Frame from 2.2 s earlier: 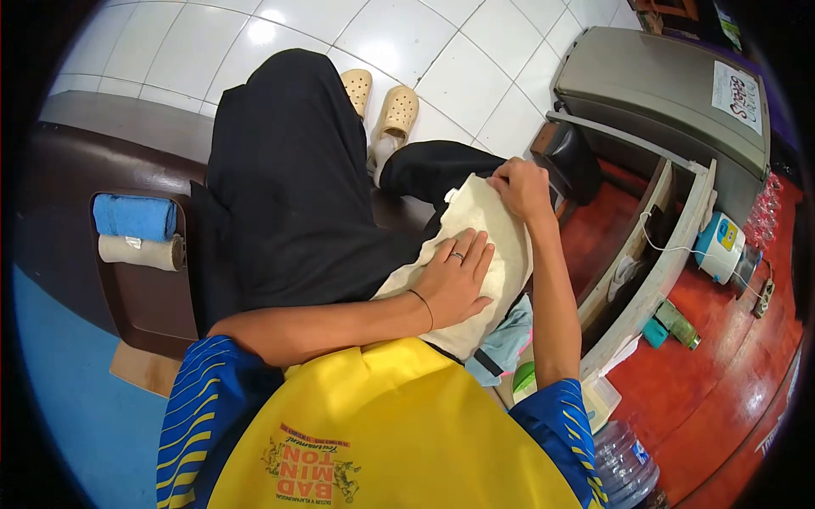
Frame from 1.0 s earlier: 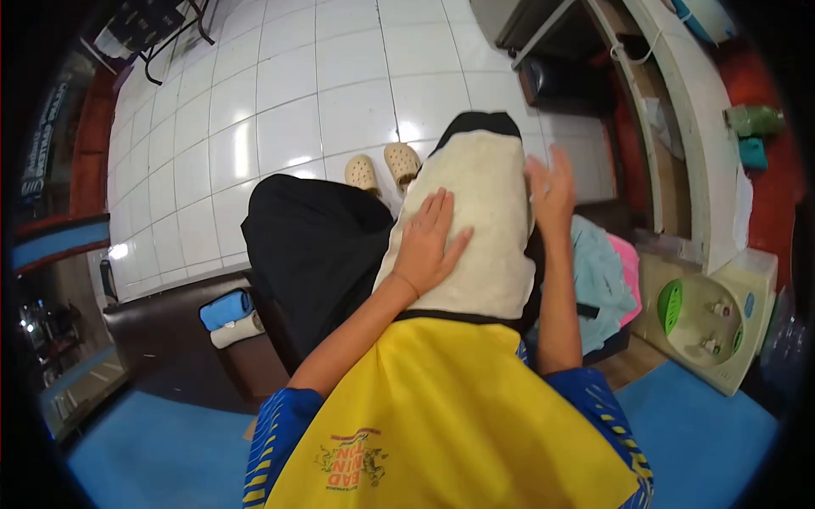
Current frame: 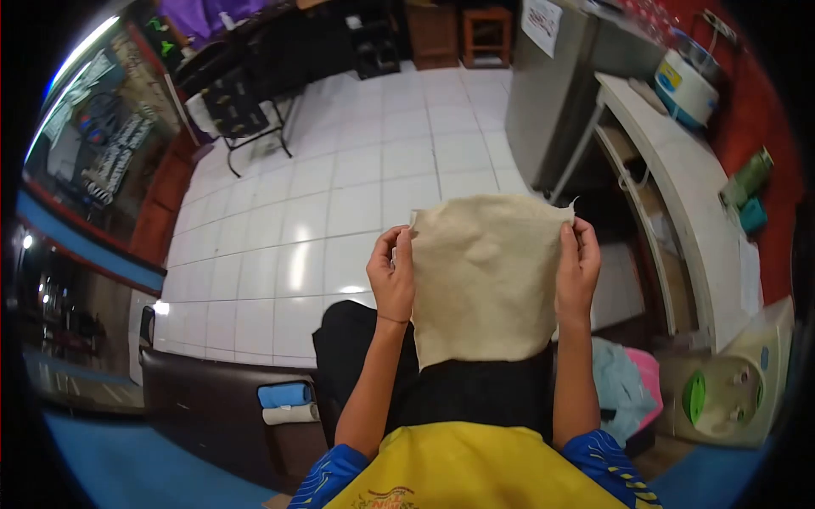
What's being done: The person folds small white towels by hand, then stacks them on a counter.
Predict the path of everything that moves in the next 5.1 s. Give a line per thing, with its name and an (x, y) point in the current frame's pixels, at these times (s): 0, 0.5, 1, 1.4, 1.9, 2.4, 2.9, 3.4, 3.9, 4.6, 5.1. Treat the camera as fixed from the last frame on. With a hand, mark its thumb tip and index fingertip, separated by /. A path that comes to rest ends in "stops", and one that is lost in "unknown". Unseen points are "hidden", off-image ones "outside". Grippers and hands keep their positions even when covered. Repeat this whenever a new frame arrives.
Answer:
small cream towel: (486, 277) (428, 312) (426, 310) (425, 306) (424, 307) (425, 307) (424, 302) (419, 313) (406, 310) (410, 314) (413, 288)
left hand: (407, 236)/(407, 228) (404, 307)/(403, 306) (409, 301)/(408, 300) (421, 303)/(419, 302) (420, 303)/(418, 304) (419, 304)/(417, 303) (415, 303)/(414, 296) (395, 302)/(400, 297) (370, 297)/(374, 291) (389, 297)/(389, 290) (373, 279)/(371, 272)
right hand: (563, 227)/(557, 223) (445, 289)/(453, 292) (435, 297)/(437, 289) (429, 302)/(432, 294) (429, 305)/(430, 297) (427, 308)/(424, 297) (430, 314)/(421, 302) (432, 318)/(432, 304) (428, 314)/(433, 303) (432, 310)/(432, 302) (455, 265)/(453, 258)

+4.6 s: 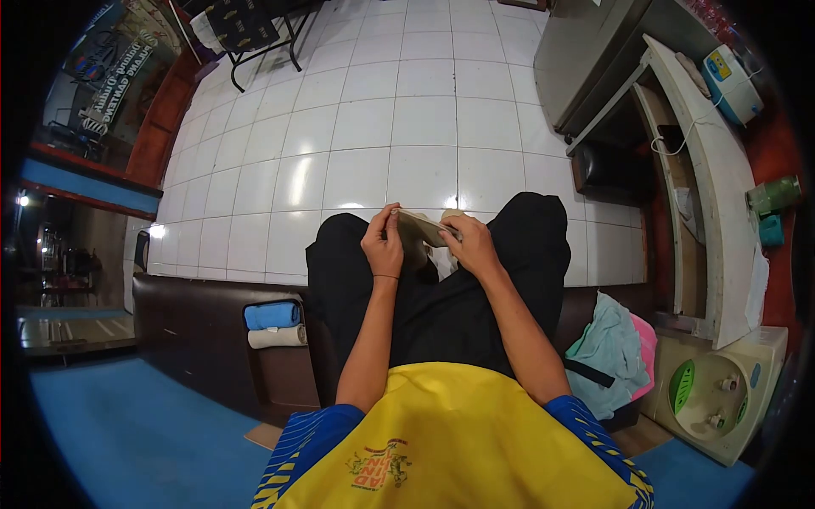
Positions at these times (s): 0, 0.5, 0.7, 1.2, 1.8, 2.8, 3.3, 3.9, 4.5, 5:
small cream towel: (418, 233) (427, 202) (447, 187) (559, 264) (525, 277) (524, 278) (520, 275) (520, 275) (524, 282) (529, 278)
left hand: (396, 211)/(397, 204) (382, 188)/(380, 179) (386, 177)/(383, 164) (490, 164)/(472, 133) (504, 240)/(500, 240) (507, 266)/(498, 275) (500, 274)/(492, 284) (499, 281)/(492, 283) (491, 322)/(493, 307) (505, 302)/(503, 276)
right hand: (442, 231)/(443, 222) (478, 183)/(477, 175) (519, 160)/(519, 151) (669, 197)/(685, 177) (558, 251)/(572, 244) (555, 266)/(561, 259) (496, 336)/(503, 314) (490, 348)/(490, 341) (546, 320)/(550, 310) (562, 313)/(579, 283)

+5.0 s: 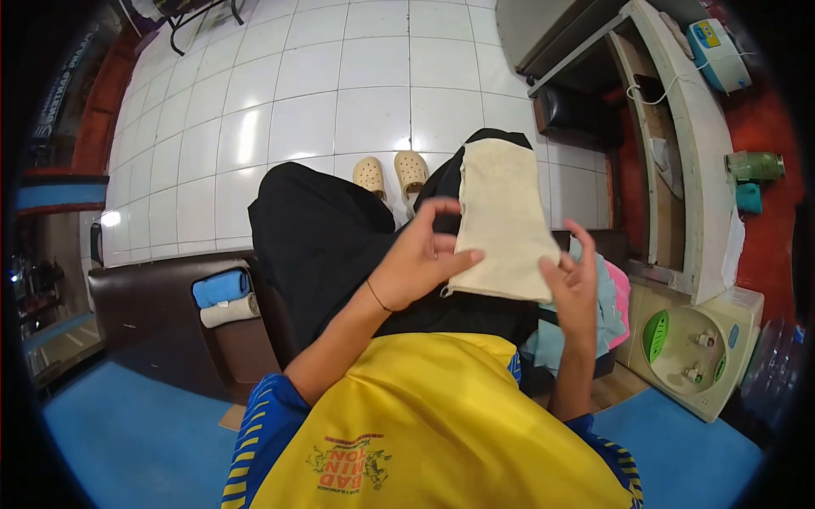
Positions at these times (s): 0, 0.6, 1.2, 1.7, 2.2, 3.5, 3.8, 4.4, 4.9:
small cream towel: (502, 223) (494, 248) (492, 248) (491, 247) (496, 230) (501, 237) (493, 223) (498, 225) (500, 226)
left hand: (477, 253)/(471, 222) (440, 314)/(463, 301) (450, 328)/(468, 319) (447, 334)/(470, 321) (463, 276)/(470, 261) (477, 192)/(470, 182) (469, 171)/(464, 163) (472, 197)/(459, 174) (471, 204)/(457, 181)
right hand: (541, 263)/(557, 229) (544, 314)/(530, 296) (459, 181)/(461, 161) (505, 157)/(510, 140) (517, 303)/(515, 258) (548, 218)/(543, 218) (538, 195)/(534, 200) (536, 237)/(534, 226) (534, 238)/(530, 234)

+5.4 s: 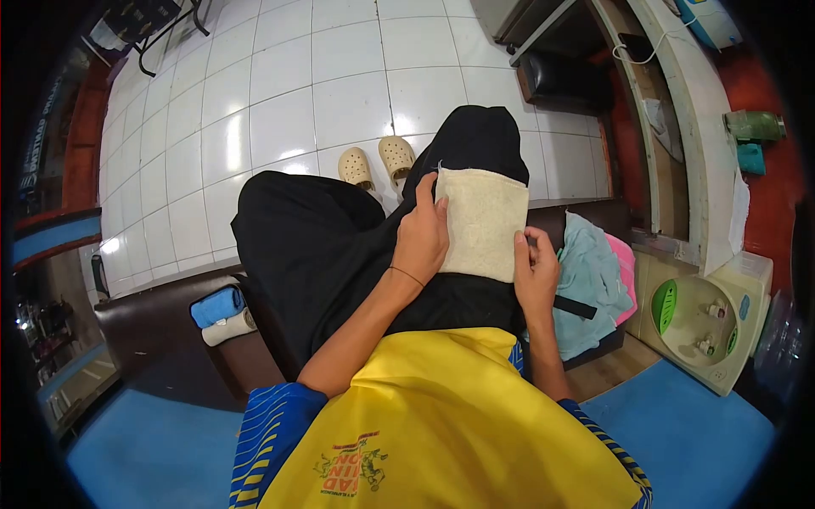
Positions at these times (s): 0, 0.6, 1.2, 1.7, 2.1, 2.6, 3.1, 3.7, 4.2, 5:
left hand: (445, 202)/(432, 177) (452, 173)/(407, 139) (487, 212)/(494, 191) (503, 235)/(502, 191) (504, 235)/(510, 196) (506, 236)/(516, 200) (502, 237)/(509, 198) (431, 246)/(425, 223) (424, 241)/(422, 223) (436, 261)/(429, 229)
right hand: (519, 236)/(521, 233) (524, 199)/(522, 210) (532, 206)/(552, 185) (520, 220)/(535, 198) (534, 220)/(539, 203) (515, 268)/(524, 227) (554, 242)/(556, 227) (463, 191)/(464, 163) stops

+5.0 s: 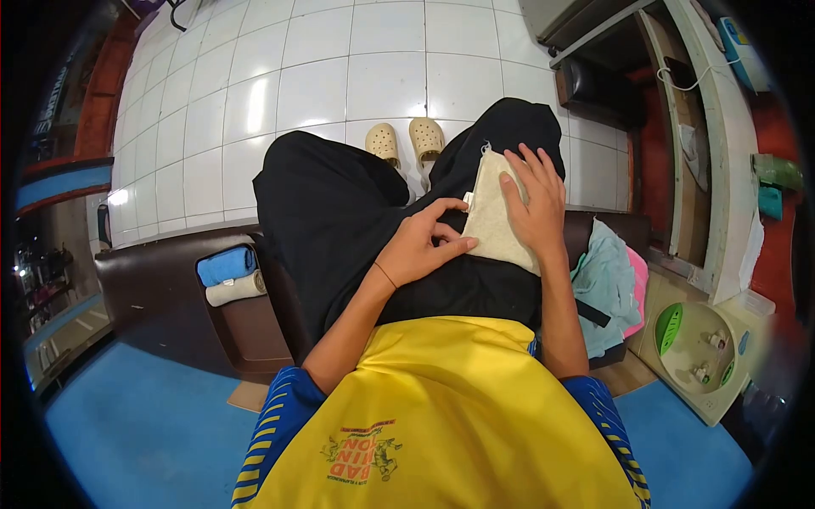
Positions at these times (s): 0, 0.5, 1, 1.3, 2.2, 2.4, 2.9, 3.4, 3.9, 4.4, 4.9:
small cream towel: (506, 211) (511, 209) (515, 213) (516, 208) (562, 216) (619, 246) (516, 209) (525, 211) stops
left hand: (471, 246)/(467, 212) (517, 203)/(526, 175) (497, 179)/(495, 147) (528, 226)/(543, 191) (514, 189)/(521, 168) (541, 205)/(556, 194) (487, 173)/(481, 184) (534, 220)/(527, 164) (533, 234)/(533, 173) (531, 241)/(526, 170) (507, 201)/(510, 163)
right hand: (506, 178)/(510, 155) (532, 188)/(541, 157) (566, 198)/(578, 177) (529, 217)/(540, 185) (586, 215)/(593, 207) (615, 234)/(635, 208) (555, 208)/(566, 198) (547, 193)/(561, 172) (622, 180)/(619, 178) (559, 165)/(562, 165) (538, 204)/(542, 175)

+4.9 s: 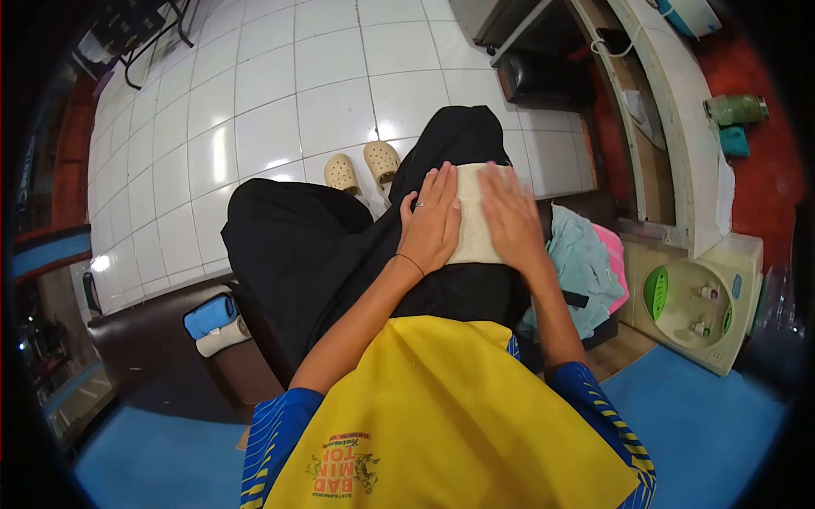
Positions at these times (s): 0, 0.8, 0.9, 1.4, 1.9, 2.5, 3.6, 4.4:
left hand: (454, 207)/(452, 171) (438, 196)/(421, 159) (442, 198)/(423, 159) (450, 203)/(446, 170) (455, 195)/(446, 179) (352, 166)/(366, 167) (445, 258)/(460, 241) (437, 238)/(438, 217)
right hand: (487, 204)/(486, 175) (466, 185)/(471, 175) (505, 167)/(505, 164) (485, 218)/(486, 195) (506, 193)/(507, 183) (486, 197)/(485, 185) (487, 260)/(484, 244) (510, 233)/(509, 226)

